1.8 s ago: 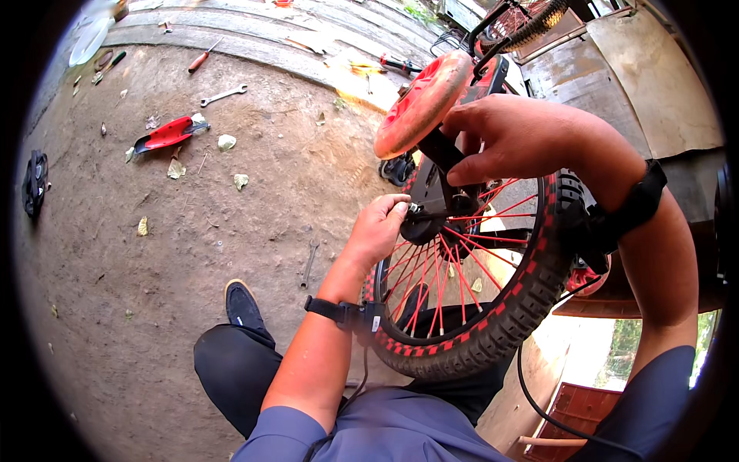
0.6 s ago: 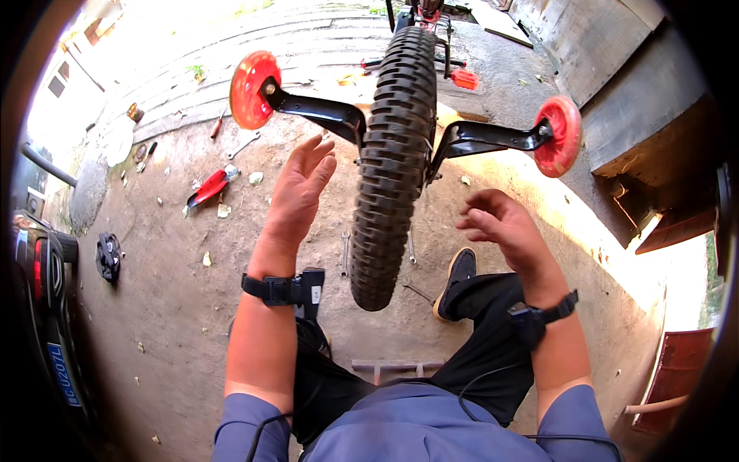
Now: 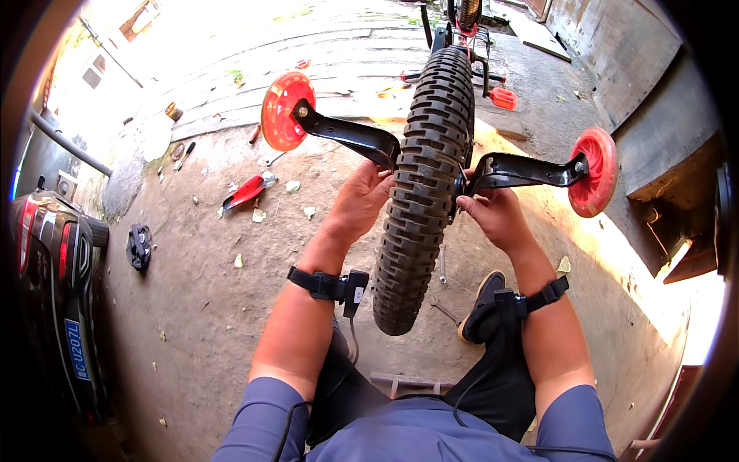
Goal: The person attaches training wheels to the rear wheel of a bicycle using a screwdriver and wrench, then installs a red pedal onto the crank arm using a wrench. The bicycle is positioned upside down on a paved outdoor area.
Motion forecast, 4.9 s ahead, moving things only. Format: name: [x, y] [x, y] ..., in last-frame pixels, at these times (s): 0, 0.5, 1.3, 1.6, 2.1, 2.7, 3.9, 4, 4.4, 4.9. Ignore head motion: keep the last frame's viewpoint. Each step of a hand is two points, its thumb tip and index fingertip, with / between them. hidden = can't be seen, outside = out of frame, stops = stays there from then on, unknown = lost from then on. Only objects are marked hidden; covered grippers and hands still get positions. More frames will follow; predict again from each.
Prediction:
left hand: [396, 177]/[402, 157] [402, 180]/[405, 158] [401, 176]/[404, 160] [399, 177]/[402, 162] [400, 179]/[401, 166] [394, 181]/[393, 165] [348, 158]/[363, 155] [337, 166]/[355, 163] [368, 189]/[367, 174] [355, 196]/[361, 184]
right hand: [459, 202]/[465, 176] [460, 204]/[466, 183] [460, 204]/[466, 184] [462, 202]/[466, 182] [460, 204]/[466, 183] [458, 204]/[464, 182] [445, 208]/[450, 185] [437, 216]/[443, 183] [450, 207]/[454, 183] [462, 212]/[460, 196]

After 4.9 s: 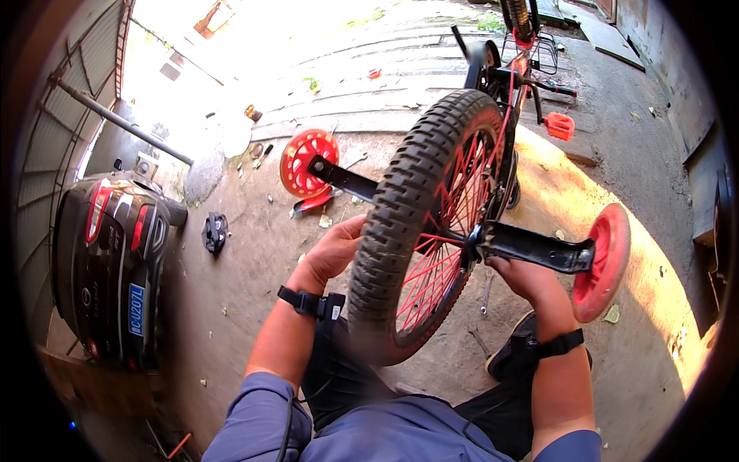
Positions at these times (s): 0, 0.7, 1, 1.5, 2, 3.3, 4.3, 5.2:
small dark open-ended wrench: [417, 285] [417, 285] [417, 285] [417, 285] [417, 285] [415, 283] [421, 297] [399, 276]
left hand: [378, 236]/[390, 223] [369, 263]/[369, 259] [407, 289]/[410, 286] [413, 331]/[418, 327] [412, 329]/[416, 325] [414, 317]/[421, 310] [418, 317]/[417, 316] [425, 294]/[427, 288]
right hand: [488, 258]/[493, 240] [538, 270]/[531, 254] [538, 271]/[537, 260] [539, 275]/[539, 271] [533, 271]/[535, 274] [530, 277]/[530, 277] [528, 285]/[531, 280] [524, 312]/[530, 291]

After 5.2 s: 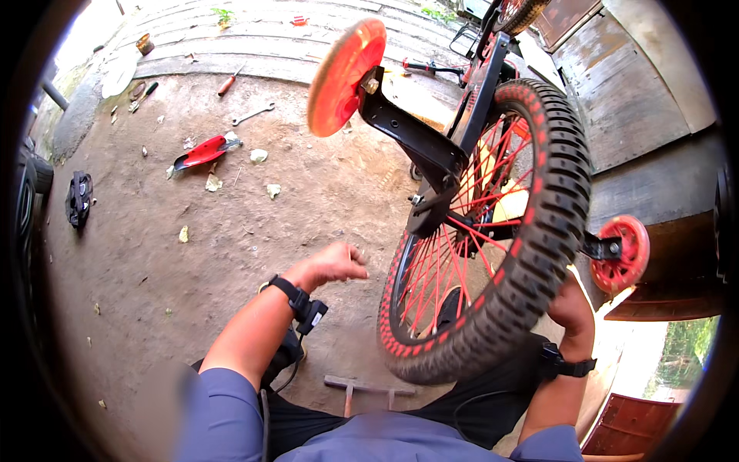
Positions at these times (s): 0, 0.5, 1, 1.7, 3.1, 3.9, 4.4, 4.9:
small dark open-ended wrench: [346, 256] [353, 228] [365, 254] [384, 250] [398, 241] [404, 235] [399, 240] [396, 238]
left hand: [367, 276]/[363, 268] [363, 206]/[362, 203] [375, 210]/[387, 222] [405, 222]/[412, 232] [419, 212]/[426, 223] [424, 204]/[426, 220] [415, 215]/[416, 201] [411, 218]/[423, 217]
right hand: [530, 291]/[527, 273] [636, 265]/[621, 215] [424, 107]/[445, 99] [442, 167]/[473, 164] [457, 165]/[475, 158] stops

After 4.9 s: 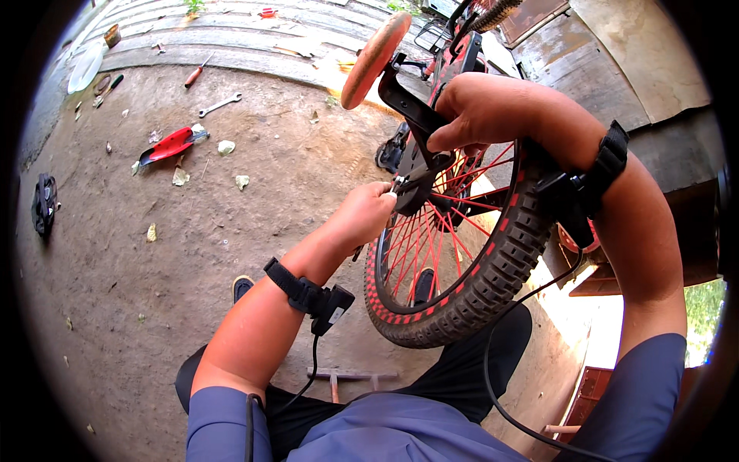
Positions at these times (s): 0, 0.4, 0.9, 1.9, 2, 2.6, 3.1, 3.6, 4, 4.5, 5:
small dark open-ended wrench: [375, 219] [383, 214] [384, 212] [375, 224] [376, 222] [385, 217] [380, 221] [380, 221] [380, 219] [382, 210] [355, 211]
left hand: [392, 198]/[401, 197] [394, 203]/[389, 186] [387, 209]/[387, 186] [394, 213]/[395, 220] [394, 213]/[396, 221] [400, 207]/[404, 211] [391, 207]/[394, 196] [389, 209]/[388, 185] [389, 211]/[387, 182] [388, 212]/[384, 183] [364, 203]/[361, 208]
right hand: [441, 145]/[458, 143] [442, 146]/[461, 143] [442, 147]/[461, 142] [439, 146]/[461, 143] [439, 145]/[461, 142] [437, 147]/[457, 143] [438, 147]/[456, 144] [436, 146]/[458, 143] [436, 147]/[457, 144] [438, 146]/[457, 144] [473, 101]/[475, 80]

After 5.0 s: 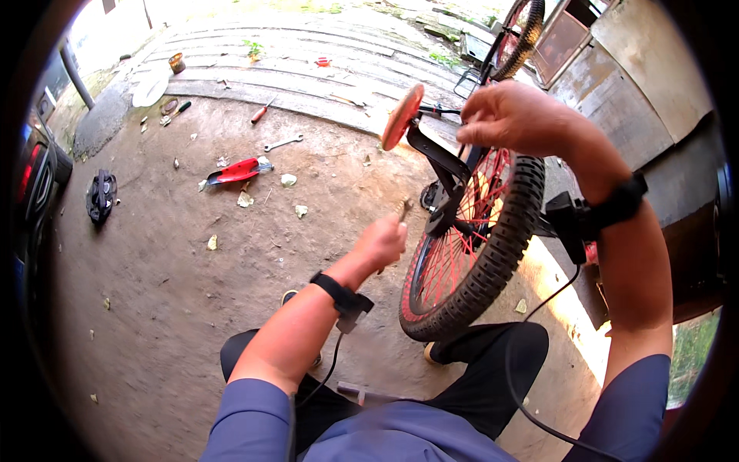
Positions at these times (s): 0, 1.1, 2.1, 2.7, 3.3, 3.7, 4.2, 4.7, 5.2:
small dark open-ended wrench: [394, 234] [488, 292] [457, 256] [450, 256] [450, 261] [458, 265] [455, 262] [454, 256] [458, 255]
left hand: [401, 227]/[399, 232] [482, 268]/[467, 218] [470, 270]/[451, 213] [470, 274]/[450, 218] [469, 271]/[456, 217] [474, 269]/[461, 214] [473, 268]/[459, 212] [471, 269]/[457, 212] [468, 271]/[453, 213]
right hand: [465, 139]/[472, 124] [487, 294]/[475, 287] [454, 252]/[451, 242] [451, 251]/[448, 240] [453, 253]/[445, 247] [461, 256]/[450, 256] [455, 263]/[447, 258] [453, 254]/[452, 245] [456, 250]/[457, 240]

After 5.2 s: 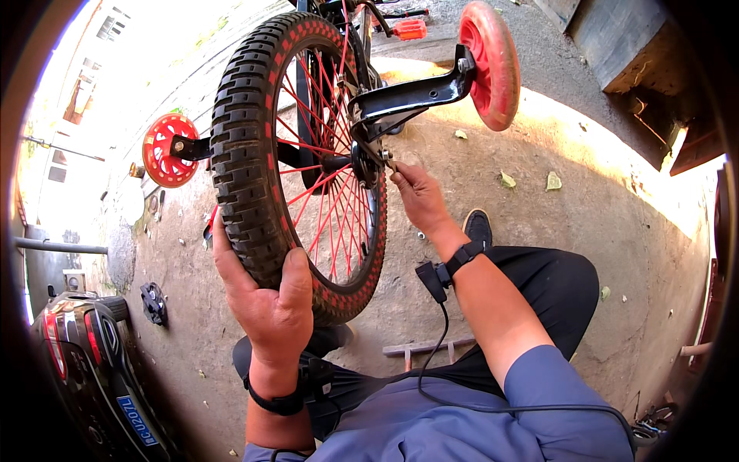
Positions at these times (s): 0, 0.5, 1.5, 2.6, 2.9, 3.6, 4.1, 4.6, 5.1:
small dark open-ended wrench: [402, 181] [397, 184] [396, 188] [402, 176] [401, 175] [394, 180] [394, 178] [428, 175] [539, 97]
left hand: [291, 251]/[226, 208] [293, 251]/[229, 208] [295, 242]/[229, 199] [293, 252]/[229, 207] [293, 250]/[228, 206] [295, 248]/[231, 208] [296, 245]/[231, 205] [298, 241]/[230, 203] [308, 240]/[234, 202]
right hand: [396, 177]/[391, 165] [394, 181]/[390, 172] [395, 186]/[387, 188] [396, 170]/[394, 160] [395, 168]/[393, 160] [393, 175]/[389, 179] [393, 176]/[389, 183] [427, 176]/[424, 178] [521, 73]/[508, 36]

